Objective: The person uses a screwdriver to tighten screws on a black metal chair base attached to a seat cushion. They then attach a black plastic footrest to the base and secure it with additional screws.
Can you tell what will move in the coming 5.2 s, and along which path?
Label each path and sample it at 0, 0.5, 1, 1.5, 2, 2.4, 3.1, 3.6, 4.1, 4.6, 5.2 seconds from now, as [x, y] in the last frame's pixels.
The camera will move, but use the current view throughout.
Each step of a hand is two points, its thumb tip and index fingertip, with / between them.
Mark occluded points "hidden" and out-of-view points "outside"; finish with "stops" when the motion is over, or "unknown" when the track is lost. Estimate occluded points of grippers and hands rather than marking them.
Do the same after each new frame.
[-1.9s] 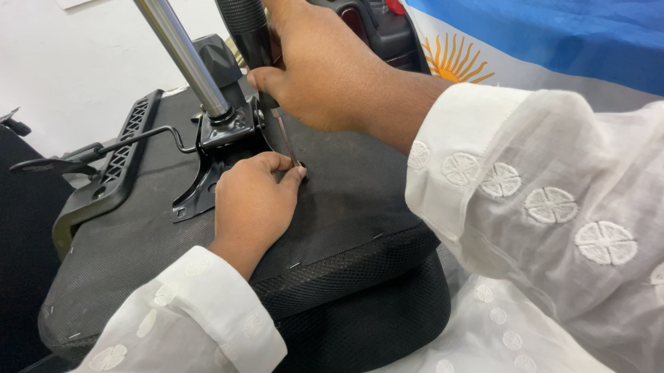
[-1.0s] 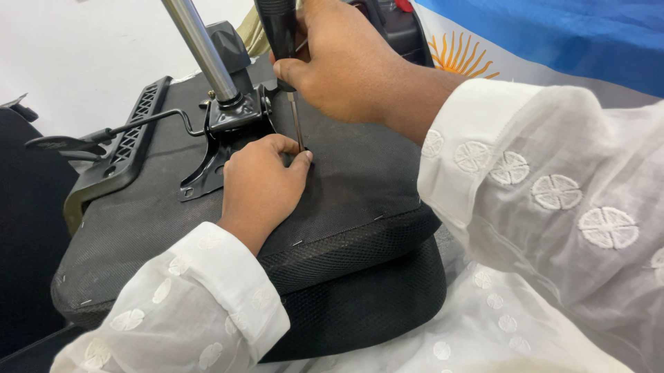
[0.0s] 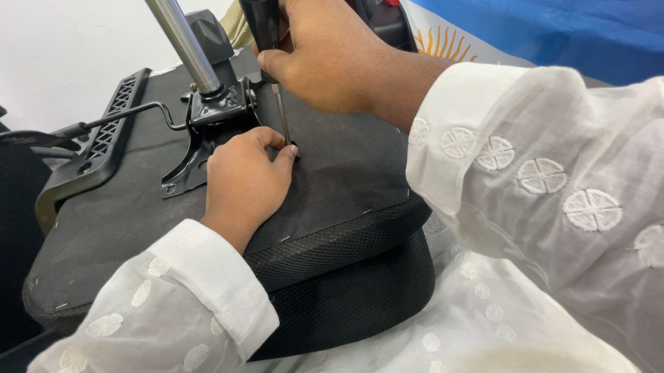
black-handled flathead screwdriver: [268, 50] [267, 47] [264, 47] [260, 45] [270, 47] [254, 47] [248, 50] [249, 49] [243, 42] [243, 47] [257, 42]
right hand: [267, 54]/[267, 37] [269, 54]/[276, 40] [265, 56]/[273, 44] [257, 56]/[266, 27] [268, 59]/[277, 46] [249, 60]/[254, 38] [250, 63]/[267, 54] [245, 66]/[261, 42] [242, 61]/[234, 10] [246, 76]/[238, 3] [250, 63]/[246, 36]

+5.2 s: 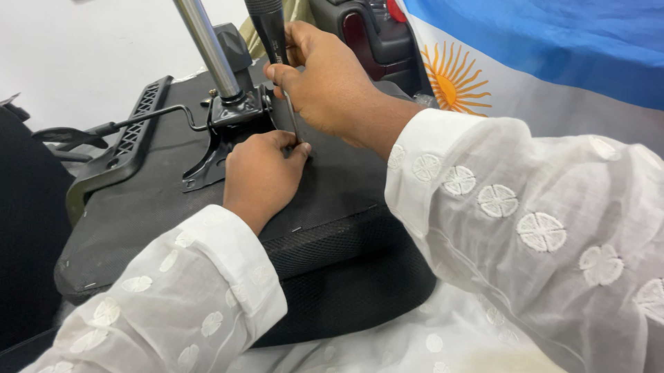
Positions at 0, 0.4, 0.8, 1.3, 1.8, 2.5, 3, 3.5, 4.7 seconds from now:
black-handled flathead screwdriver: [277, 52] [279, 55] [286, 53] [288, 55] [267, 60] [386, 80] [394, 116] [401, 95] [359, 107]
left hand: [307, 147]/[297, 146] [304, 147]/[293, 147] [303, 146]/[293, 145] [301, 145]/[292, 149] [307, 150]/[295, 152] [292, 173]/[285, 166] [197, 194]/[186, 185] [211, 197]/[193, 177] [214, 200]/[199, 184]
right hand: [270, 71]/[268, 46] [272, 74]/[267, 59] [276, 73]/[274, 48] [278, 71]/[275, 49] [260, 78]/[259, 67] [362, 76]/[362, 88] [366, 120]/[369, 131] [385, 92]/[383, 104] [351, 99]/[349, 111]

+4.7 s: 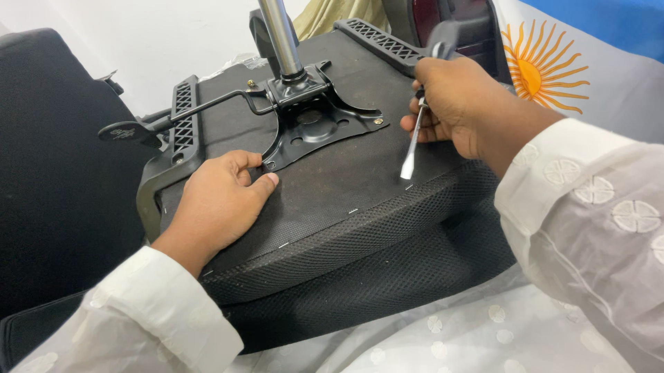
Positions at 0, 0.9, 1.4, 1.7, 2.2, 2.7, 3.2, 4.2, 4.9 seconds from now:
black-handled flathead screwdriver: [428, 83] [190, 156] [277, 118] [414, 73] [394, 86] [188, 157] [198, 143] [421, 62] [408, 69]
black chair adjustment lever: [162, 124] [162, 124] [162, 124] [162, 124] [162, 124] [162, 124] [149, 124] [155, 121] [174, 116]
left hand: [272, 181]/[257, 165] [230, 177]/[195, 166] [253, 186]/[225, 170] [255, 186]/[230, 175] [250, 181]/[226, 170] [127, 154]/[104, 144] [134, 138]/[135, 148] [124, 112]/[148, 134] [139, 111]/[153, 146]
right hand: [421, 73]/[416, 88] [228, 180]/[210, 194] [307, 149]/[290, 146] [414, 43]/[407, 28] [382, 71]/[378, 68] [202, 187]/[189, 199] [206, 180]/[195, 186] [397, 93]/[380, 86] [396, 106]/[378, 96]

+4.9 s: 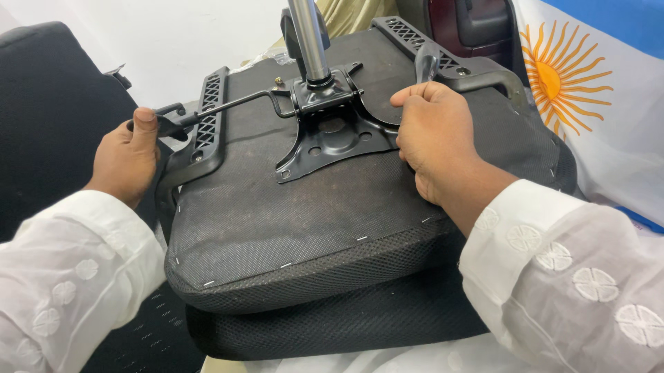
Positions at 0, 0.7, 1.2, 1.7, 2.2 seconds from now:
left hand: [147, 111]/[159, 147] [131, 123]/[161, 140] [139, 132]/[164, 148] [131, 137]/[140, 144] [143, 121]/[144, 164]

